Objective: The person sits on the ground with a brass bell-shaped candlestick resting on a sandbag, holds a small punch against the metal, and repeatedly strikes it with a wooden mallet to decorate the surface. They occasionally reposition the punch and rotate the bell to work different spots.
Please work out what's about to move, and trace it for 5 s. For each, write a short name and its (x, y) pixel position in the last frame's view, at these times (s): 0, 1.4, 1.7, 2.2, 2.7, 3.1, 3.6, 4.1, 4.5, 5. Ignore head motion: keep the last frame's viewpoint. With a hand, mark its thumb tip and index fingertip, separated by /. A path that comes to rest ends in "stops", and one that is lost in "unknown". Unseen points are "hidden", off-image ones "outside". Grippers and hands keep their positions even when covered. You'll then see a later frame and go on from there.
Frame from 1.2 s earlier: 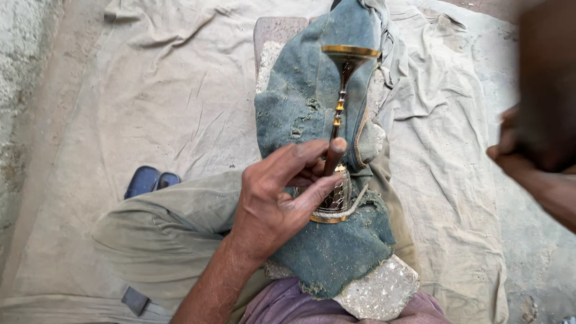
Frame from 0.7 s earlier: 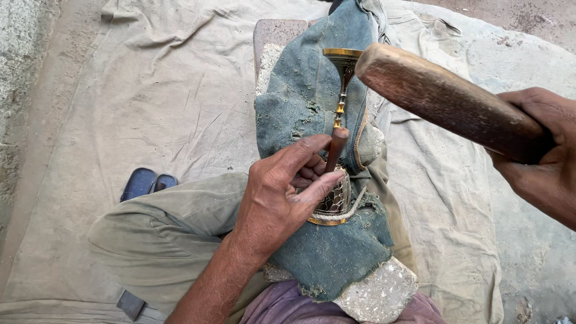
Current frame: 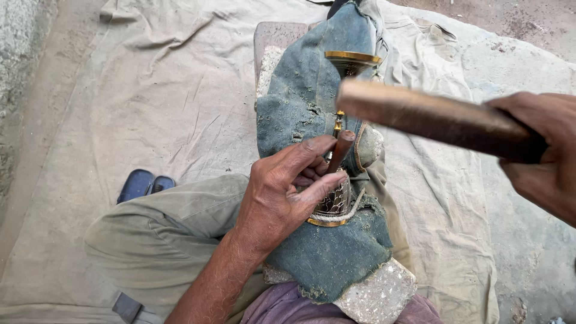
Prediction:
wooden mallet: (441, 121) (554, 119) (547, 140) (529, 97) (524, 101) (449, 126) (444, 121) (462, 114) (443, 135) (483, 110)
small brown punch: (340, 151) (341, 154) (331, 159) (329, 150) (331, 148) (336, 152) (340, 153) (345, 152) (347, 155) (349, 154)
left hand: (343, 182)/(335, 138) (344, 181)/(339, 142) (341, 185)/(336, 146) (338, 177)/(334, 133) (339, 174)/(334, 132) (340, 181)/(334, 139) (342, 182)/(339, 139) (344, 181)/(344, 138) stops
right hand: (494, 151)/(480, 116) (503, 147)/(519, 112) (486, 154)/(508, 120) (478, 170)/(485, 156) (474, 164)/(480, 153) (474, 161)/(484, 128) (476, 155)/(476, 124) (475, 161)/(480, 152) (480, 170)/(481, 141) (473, 170)/(471, 145)

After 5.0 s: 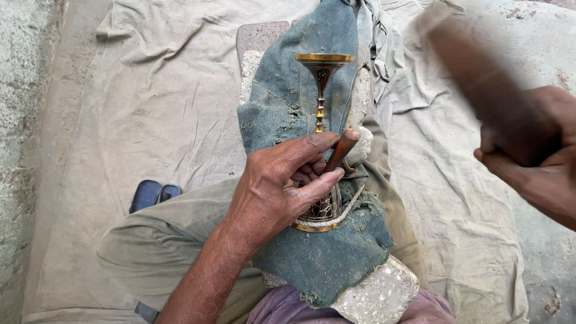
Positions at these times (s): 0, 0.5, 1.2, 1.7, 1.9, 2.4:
wooden mallet: (491, 88) (444, 114) (535, 114) (431, 121) (428, 121) (436, 125)
small brown punch: (340, 151) (327, 152) (294, 166) (311, 172) (311, 168) (314, 168)
left hand: (339, 178)/(337, 135) (333, 177)/(325, 131) (313, 189)/(294, 156) (323, 190)/(302, 159) (325, 188)/(303, 157) (325, 190)/(307, 158)
right hand: (484, 155)/(480, 127) (493, 160)/(498, 140) (475, 185)/(504, 112) (465, 144)/(434, 83) (487, 153)/(445, 105) (504, 164)/(457, 117)

